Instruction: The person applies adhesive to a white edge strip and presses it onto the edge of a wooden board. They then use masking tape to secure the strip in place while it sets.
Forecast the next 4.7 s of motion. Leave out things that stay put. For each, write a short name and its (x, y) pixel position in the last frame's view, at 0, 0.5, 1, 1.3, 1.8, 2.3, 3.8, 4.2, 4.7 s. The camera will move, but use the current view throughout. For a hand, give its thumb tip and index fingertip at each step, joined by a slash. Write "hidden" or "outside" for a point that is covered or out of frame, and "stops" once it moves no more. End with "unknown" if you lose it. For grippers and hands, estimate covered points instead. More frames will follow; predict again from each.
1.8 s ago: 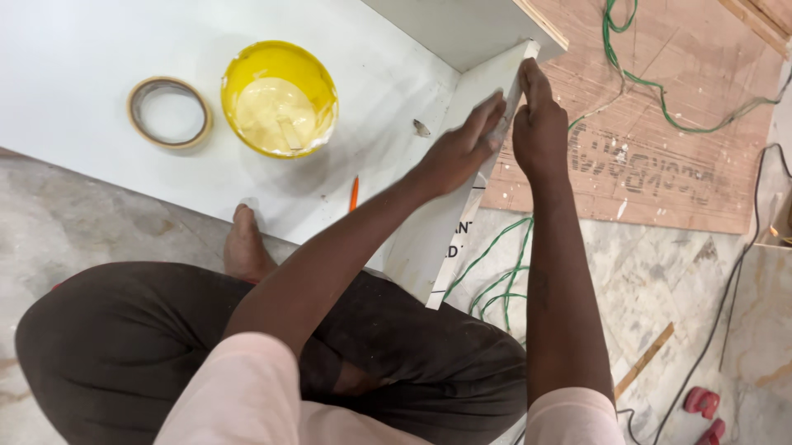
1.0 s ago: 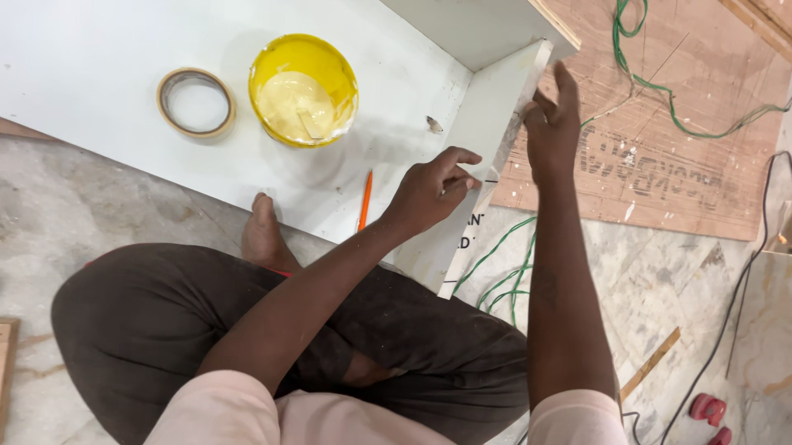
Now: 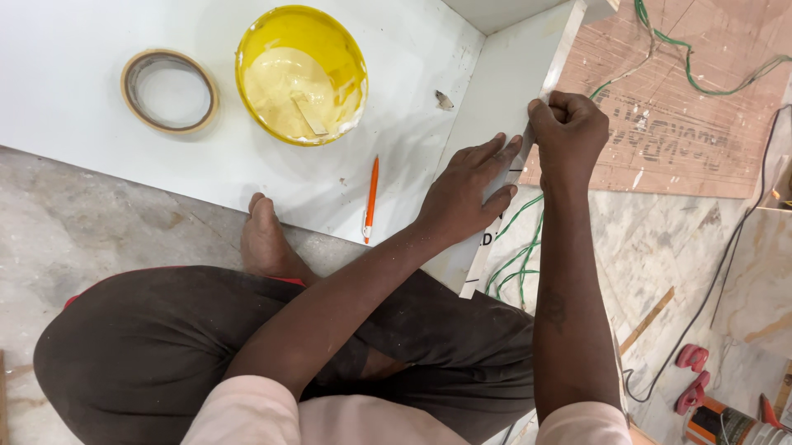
left hand: (512, 192)/(517, 138) (511, 193)/(513, 139) (510, 197)/(512, 141) (519, 203)/(513, 143) (499, 202)/(514, 146) (482, 257)/(496, 146) (511, 229)/(521, 144) (509, 222)/(518, 143) (510, 217)/(520, 138)
right hand: (536, 103)/(543, 100) (533, 105)/(539, 100) (532, 108)/(539, 103) (533, 109)/(539, 105) (538, 110)/(539, 103) (521, 155)/(544, 120) (556, 127)/(545, 100) (551, 109)/(557, 86) (552, 107)/(552, 81)

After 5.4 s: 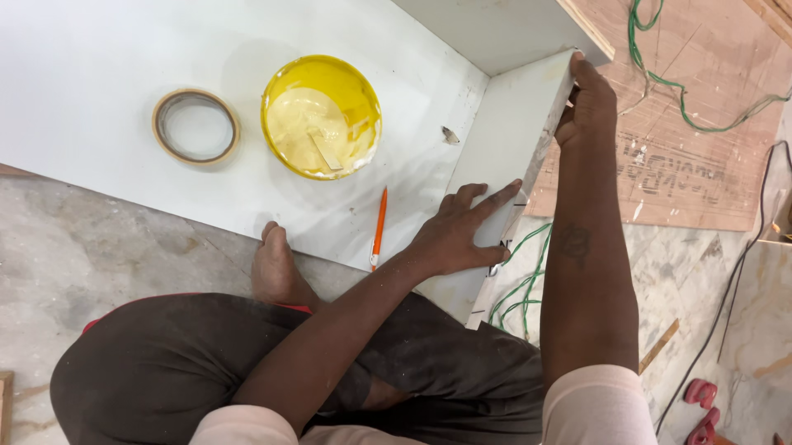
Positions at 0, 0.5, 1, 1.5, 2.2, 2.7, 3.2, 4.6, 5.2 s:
roll of masking tape: (197, 127) (197, 127) (197, 127) (384, 211) (728, 364) (763, 350) (767, 366) outside outside
left hand: (506, 259)/(516, 181) (502, 259)/(512, 182) (384, 191)/(355, 185) (186, 135)/(186, 123) (724, 396)/(700, 347) (710, 396)/(765, 325) (734, 391)/(790, 340) (779, 381)/outside (777, 389)/outside
right hand: (579, 55)/(569, 61) (579, 53)/(572, 61) (603, 218)/(582, 232) (593, 274)/(585, 275) (718, 328)/(711, 324) (726, 323)/(676, 324) (742, 323)/(687, 328) (727, 367)/(744, 363) (729, 371)/(748, 371)

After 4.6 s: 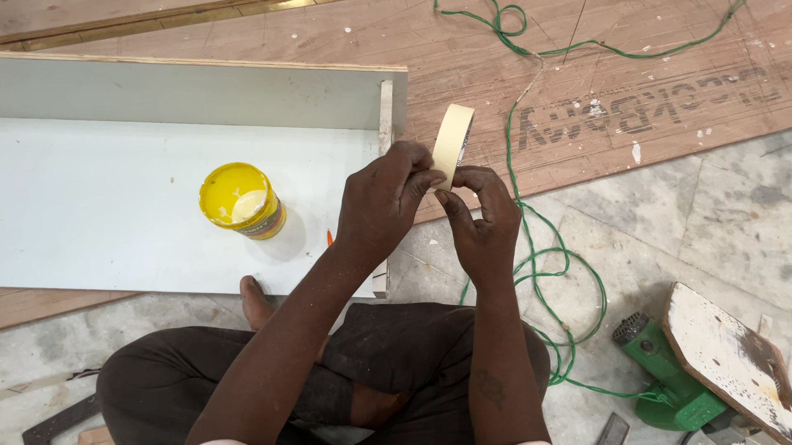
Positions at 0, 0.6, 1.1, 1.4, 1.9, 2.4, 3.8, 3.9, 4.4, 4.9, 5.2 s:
roll of masking tape: (452, 146) (449, 149) (450, 149) (449, 151) (447, 149) (446, 152) (452, 153) (449, 157) (410, 181) (406, 181) (399, 172)
left hand: (442, 174)/(423, 164) (439, 179)/(423, 162) (436, 181)/(425, 160) (432, 182)/(425, 160) (431, 182)/(424, 163) (433, 184)/(428, 164) (442, 177)/(430, 152) (434, 164)/(425, 157) (391, 184)/(387, 187) (390, 178)/(387, 176) (396, 175)/(392, 174)
right hand: (436, 192)/(452, 182) (436, 193)/(451, 184) (436, 193)/(450, 185) (435, 194)/(449, 185) (432, 192)/(448, 186) (431, 195)/(448, 187) (443, 187)/(455, 175) (441, 188)/(453, 176) (412, 196)/(421, 187) (414, 190)/(423, 185) (404, 184)/(412, 176)

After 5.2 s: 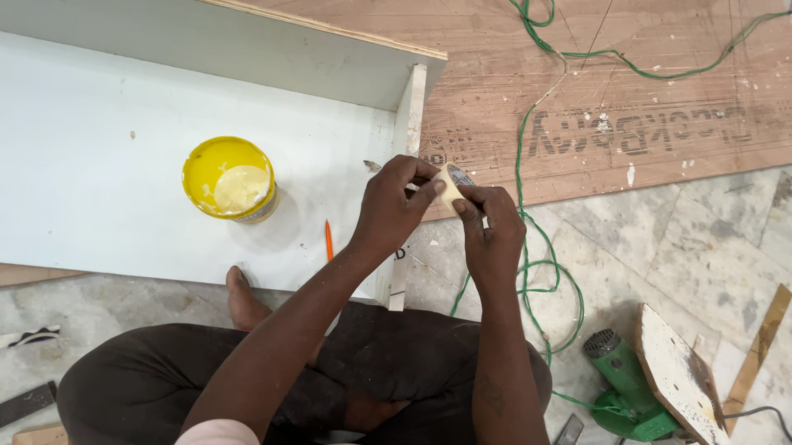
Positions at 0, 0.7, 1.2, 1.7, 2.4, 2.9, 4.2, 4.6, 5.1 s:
roll of masking tape: (454, 187) (477, 102) (466, 88) (465, 88) (484, 91) (497, 110) (482, 133) (465, 146) (442, 159)
left hand: (442, 184)/(433, 178) (410, 79)/(411, 93) (426, 102)/(429, 108) (429, 108)/(430, 113) (427, 112)/(423, 119) (430, 115)/(422, 100) stops
right hand: (455, 199)/(464, 189) (459, 93)/(466, 81) (454, 75)/(455, 73) (450, 73)/(450, 74) (468, 84)/(465, 78) (469, 95)/(474, 90) (463, 107)/(466, 111) (452, 119)/(452, 123) (432, 121)/(431, 133)

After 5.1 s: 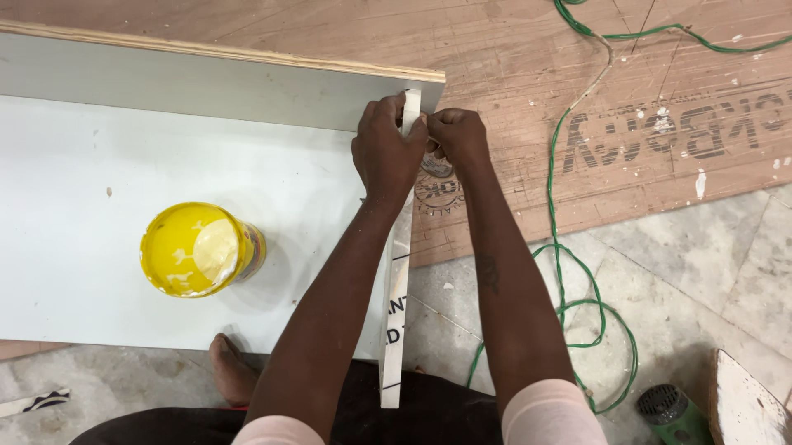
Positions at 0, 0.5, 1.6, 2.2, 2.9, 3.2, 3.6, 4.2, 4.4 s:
roll of masking tape: (438, 161) (431, 164) (429, 172) (430, 150) (449, 197) (439, 221) (421, 235) (448, 143) (437, 136)
left hand: (420, 121)/(403, 99) (409, 119)/(401, 123) (395, 113)/(389, 112) (382, 116)/(414, 136) (358, 184)/(359, 202) (407, 226)/(405, 189) (402, 202)/(396, 203) (400, 117)/(409, 128) (411, 118)/(420, 127)
right hand: (424, 116)/(424, 129) (416, 126)/(418, 136) (443, 130)/(441, 145) (419, 152)/(432, 133) (442, 204)/(445, 179) (434, 226)/(431, 202) (425, 217)/(418, 206) (424, 126)/(434, 121) (409, 114)/(425, 117)

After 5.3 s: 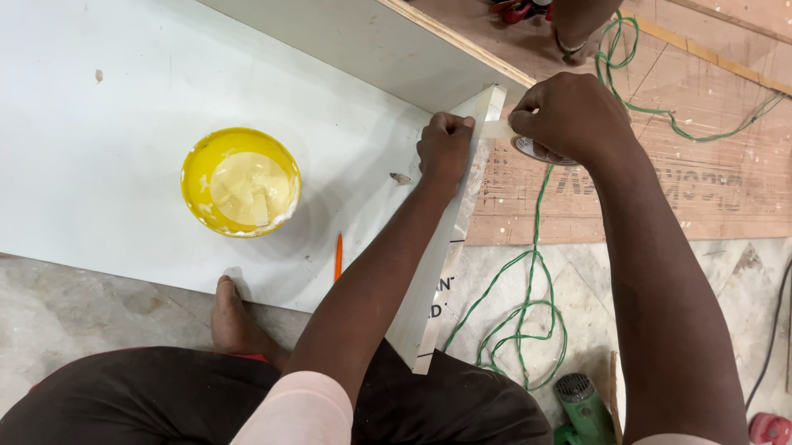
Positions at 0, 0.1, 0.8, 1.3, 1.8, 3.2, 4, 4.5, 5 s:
roll of masking tape: (542, 150) (544, 151) (545, 170) (529, 175) (509, 175) (453, 192) (497, 174) (474, 200) (544, 252)
left hand: (470, 121)/(460, 122) (472, 123)/(453, 113) (494, 160)/(479, 125) (489, 155)/(475, 129) (493, 160)/(485, 124) (462, 121)/(459, 110) (477, 143)/(472, 121) (420, 175)/(417, 182) (484, 232)/(477, 220)
right hand: (521, 122)/(523, 121) (523, 124)/(524, 120) (529, 142)/(524, 138) (512, 141)/(514, 147) (500, 144)/(499, 149) (457, 143)/(454, 148) (514, 175)/(511, 151) (484, 183)/(490, 170) (539, 259)/(549, 215)

